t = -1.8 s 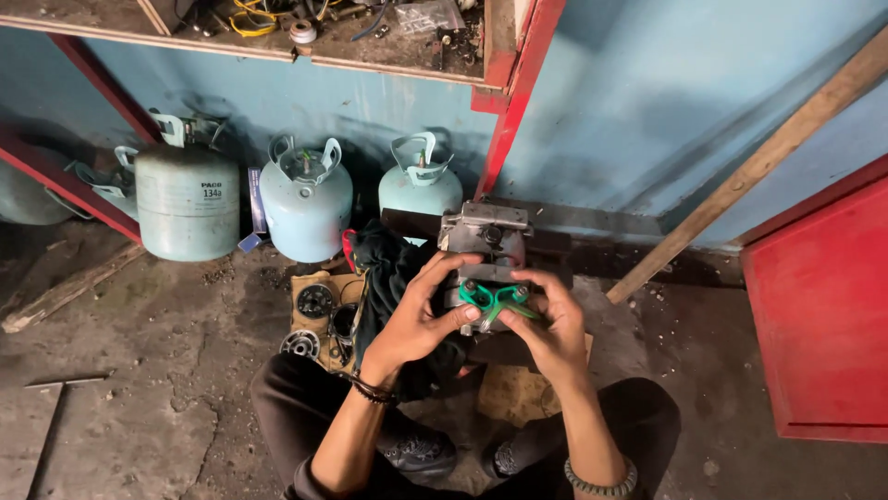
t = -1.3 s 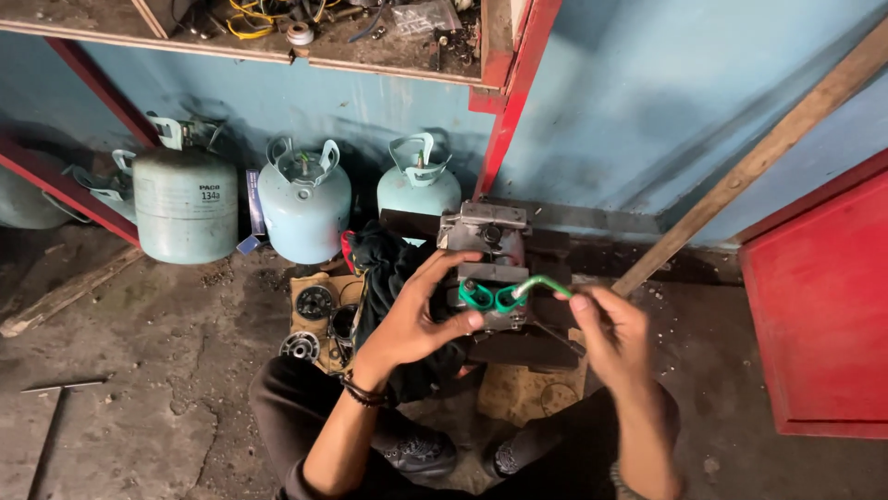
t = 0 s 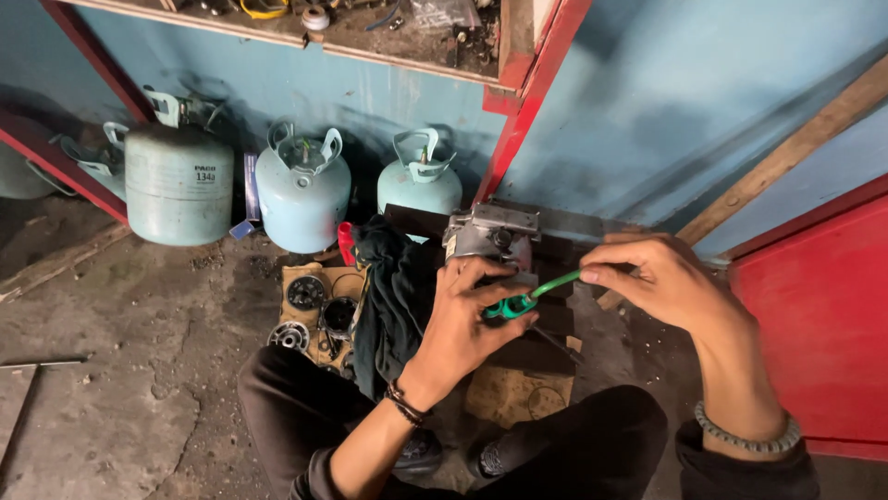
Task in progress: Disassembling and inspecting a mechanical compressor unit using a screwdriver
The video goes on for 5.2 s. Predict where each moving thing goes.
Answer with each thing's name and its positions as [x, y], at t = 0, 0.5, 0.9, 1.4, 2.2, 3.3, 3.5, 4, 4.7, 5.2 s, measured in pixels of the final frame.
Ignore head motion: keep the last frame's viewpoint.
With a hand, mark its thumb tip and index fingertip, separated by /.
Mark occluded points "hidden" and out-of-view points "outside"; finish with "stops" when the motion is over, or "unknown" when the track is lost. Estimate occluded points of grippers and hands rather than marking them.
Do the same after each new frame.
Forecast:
green hex key: [563, 279] [562, 295] [555, 302] [588, 289] [582, 292] [574, 301] [563, 303] [515, 291] [511, 283] [508, 278]
left hand: [531, 321]/[532, 290] [528, 318]/[529, 287] [530, 319]/[529, 290] [525, 322]/[518, 272] [521, 318]/[518, 269] [505, 324]/[516, 264] [505, 327]/[515, 269] [494, 315]/[497, 280] [499, 320]/[494, 262] [528, 323]/[486, 258]
right hand: [587, 276]/[582, 267] [591, 317]/[594, 324] [570, 334]/[581, 353] [601, 331]/[592, 338] [589, 330]/[578, 341] [583, 339]/[572, 347] [579, 332]/[566, 335] [540, 315]/[543, 323] [540, 290]/[539, 294] [530, 277]/[526, 273]

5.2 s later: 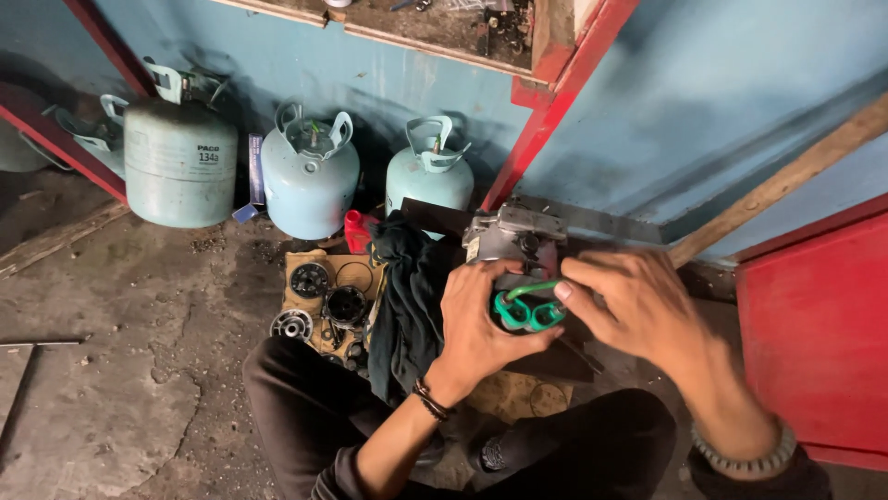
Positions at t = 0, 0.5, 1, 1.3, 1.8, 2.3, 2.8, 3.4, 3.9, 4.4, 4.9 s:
green hex key: [538, 286] [523, 274] [526, 279] [530, 281] [623, 221] [587, 306] [586, 305] [557, 288] [548, 303] [543, 291] [538, 287]
metal compressor with green port caps: [515, 267] [515, 271] [529, 281] [532, 283] [534, 275] [534, 274] [537, 276] [539, 276] [531, 271] stops
left hand: [559, 334]/[517, 265] [557, 335]/[515, 269] [547, 337]/[519, 272] [547, 337]/[519, 274] [530, 331]/[521, 267] [541, 329]/[533, 279] [547, 328]/[540, 277] [520, 321]/[525, 273] [516, 320]/[522, 291] [522, 333]/[521, 296] [529, 332]/[526, 294]
right hand: [565, 287]/[557, 281] [509, 248]/[545, 244] [508, 238]/[538, 243] [507, 237]/[535, 242] [655, 194]/[631, 241] [546, 334]/[563, 311] [537, 334]/[559, 308] [585, 291]/[592, 302] [570, 323]/[579, 323] [568, 295]/[576, 293] [533, 272]/[566, 270]

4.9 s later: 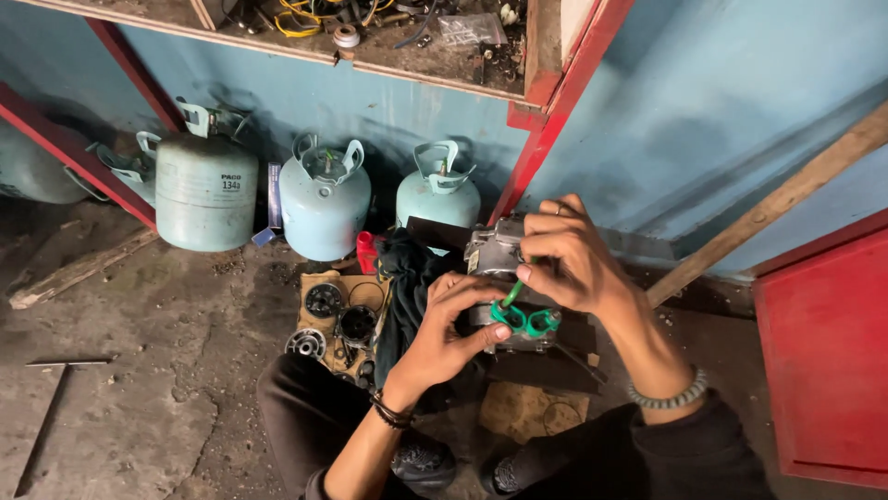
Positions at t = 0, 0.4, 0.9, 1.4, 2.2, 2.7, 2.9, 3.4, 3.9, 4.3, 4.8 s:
green hex key: [516, 289] [529, 280] [515, 324] [534, 317] [572, 325] [577, 311] stops
left hand: [510, 333]/[508, 296] [498, 319]/[508, 288] [495, 320]/[504, 286] [514, 340]/[508, 279] [524, 337]/[509, 282] [519, 343]/[507, 279] [520, 340]/[506, 281] [518, 341]/[504, 281] [520, 342]/[505, 285] [528, 350]/[511, 276] [522, 338]/[507, 282]
right hand: [510, 274]/[544, 273] [514, 307]/[541, 286] [503, 331]/[522, 320] [516, 345]/[530, 290] [508, 347]/[537, 313] [521, 346]/[545, 285] [524, 336]/[543, 283] [524, 334]/[542, 284] [527, 338]/[540, 286] [523, 345]/[540, 284] [530, 334]/[539, 288]

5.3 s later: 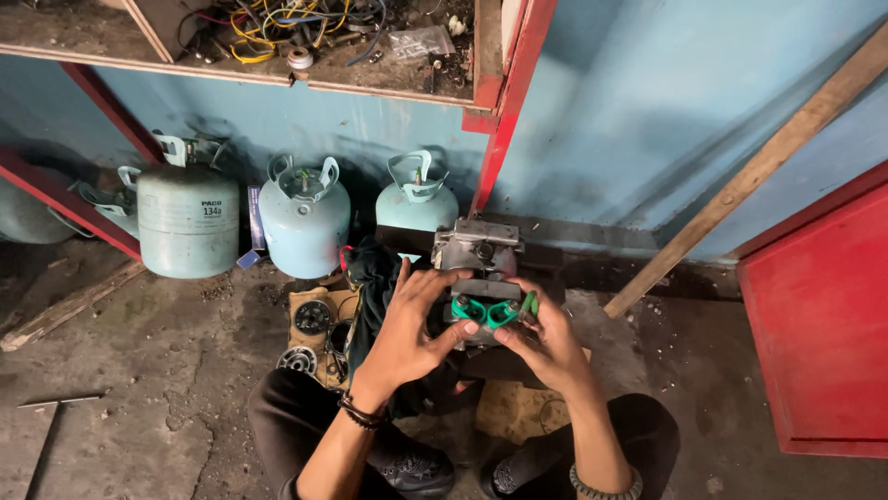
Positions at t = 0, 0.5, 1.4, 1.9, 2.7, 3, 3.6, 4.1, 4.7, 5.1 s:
green hex key: [533, 303] [535, 293] [528, 292] [519, 285] [529, 293] [530, 289] [562, 280] [560, 286] [535, 292] [540, 289]
left hand: [482, 329]/[468, 277] [475, 331]/[463, 275] [509, 339]/[477, 281] [504, 337]/[474, 279] [501, 332]/[472, 278] [501, 331]/[472, 275] [498, 324]/[473, 277] [483, 336]/[475, 281] [485, 320]/[480, 290] [489, 350]/[462, 262]
right hand: [494, 335]/[503, 284] [552, 306]/[523, 271] [536, 285]/[546, 294] [519, 282]/[549, 272] [550, 279]/[537, 274] [561, 279]/[539, 269] [568, 289]/[560, 306] [561, 300]/[555, 314] [501, 334]/[511, 311] [523, 326]/[531, 321]

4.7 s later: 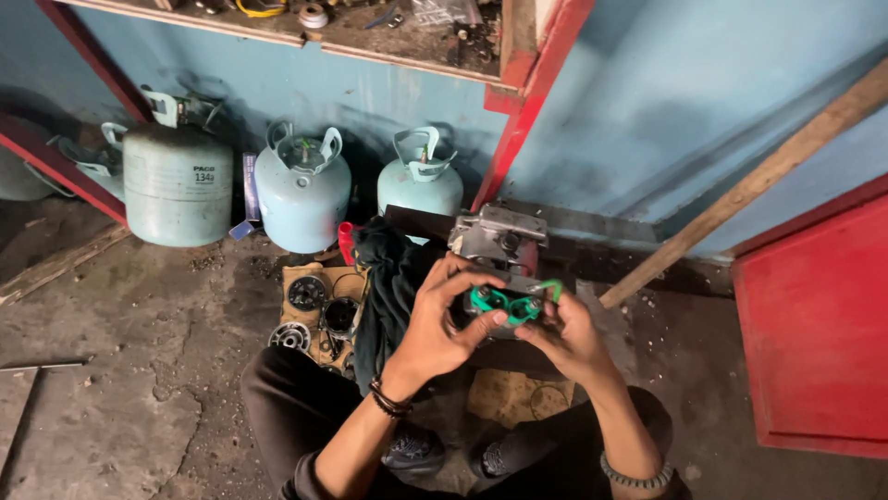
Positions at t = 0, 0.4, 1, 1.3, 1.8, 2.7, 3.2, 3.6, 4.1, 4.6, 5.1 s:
left hand: [509, 316]/[504, 284] [513, 347]/[488, 254] [531, 333]/[505, 270] [528, 333]/[502, 272] [529, 330]/[501, 270] stops
right hand: [516, 329]/[526, 306] [539, 322]/[546, 317] [575, 282]/[575, 296] [555, 277]/[566, 285] [572, 287]/[566, 282] [569, 292]/[596, 294] [563, 290]/[576, 273] [562, 290]/[571, 273] [567, 293]/[584, 301] [561, 310]/[592, 353] [559, 312]/[581, 355]

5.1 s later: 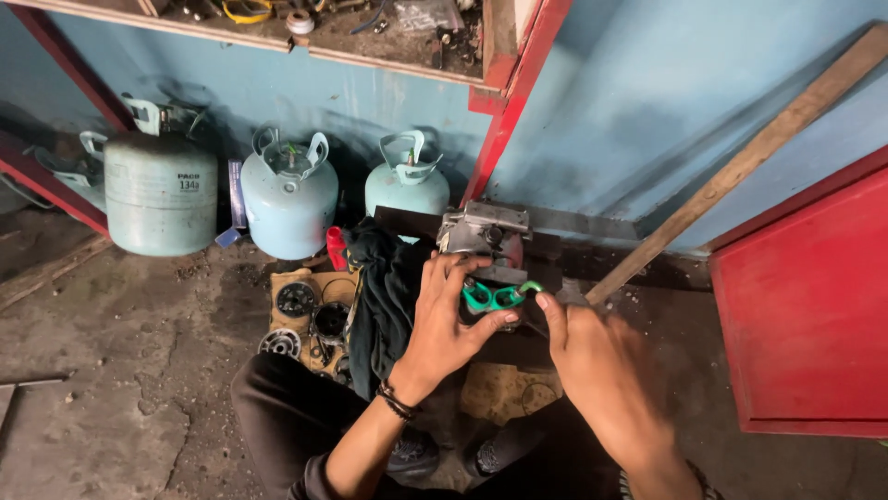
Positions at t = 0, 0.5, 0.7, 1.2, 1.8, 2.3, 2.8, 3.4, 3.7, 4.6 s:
green hex key: [534, 286] [556, 265] [551, 265] [555, 271] [553, 283] [546, 289] [538, 282] [529, 279] [546, 286] [533, 269]
left hand: [516, 315]/[490, 260] [512, 313]/[493, 264] [517, 320]/[493, 265] [507, 315]/[492, 262] [503, 312]/[499, 264] [529, 330]/[497, 265] [521, 324]/[492, 267] [519, 323]/[491, 267] stops
right hand: [550, 300]/[571, 342] [566, 289]/[572, 331] [562, 278]/[561, 338] [564, 293]/[563, 334] [531, 322]/[541, 333] [572, 288]/[558, 273] [560, 267]/[539, 273] [536, 263]/[539, 278] [544, 286]/[587, 266] [511, 311]/[557, 268]

